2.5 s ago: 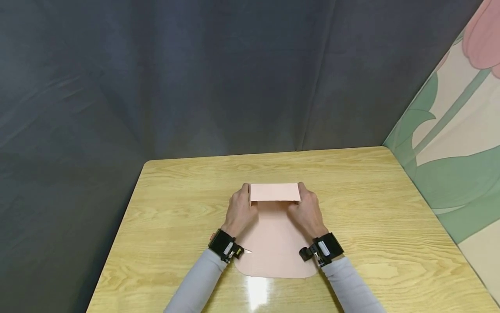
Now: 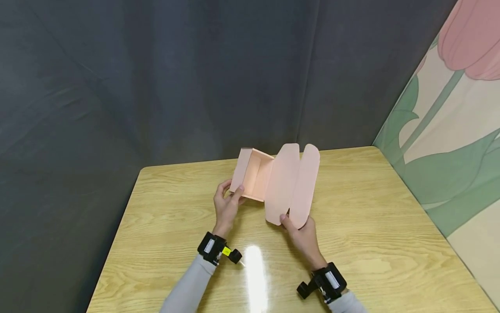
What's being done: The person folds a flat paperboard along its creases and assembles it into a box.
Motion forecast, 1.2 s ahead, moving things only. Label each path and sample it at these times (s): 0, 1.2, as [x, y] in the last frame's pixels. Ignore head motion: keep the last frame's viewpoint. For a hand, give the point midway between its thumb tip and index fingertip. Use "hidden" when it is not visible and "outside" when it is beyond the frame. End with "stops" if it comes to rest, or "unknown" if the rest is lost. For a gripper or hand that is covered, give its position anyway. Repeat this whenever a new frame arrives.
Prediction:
left hand: [242, 186] [237, 196]
right hand: [290, 215] [306, 198]

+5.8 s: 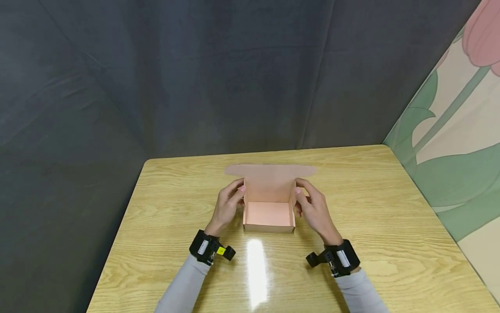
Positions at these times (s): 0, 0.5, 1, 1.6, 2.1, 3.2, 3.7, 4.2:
left hand: [251, 184] [250, 189] [251, 193] [251, 196] [251, 198] [253, 204] [251, 194] [250, 191]
right hand: [300, 186] [300, 193] [302, 195] [299, 197] [299, 201] stops

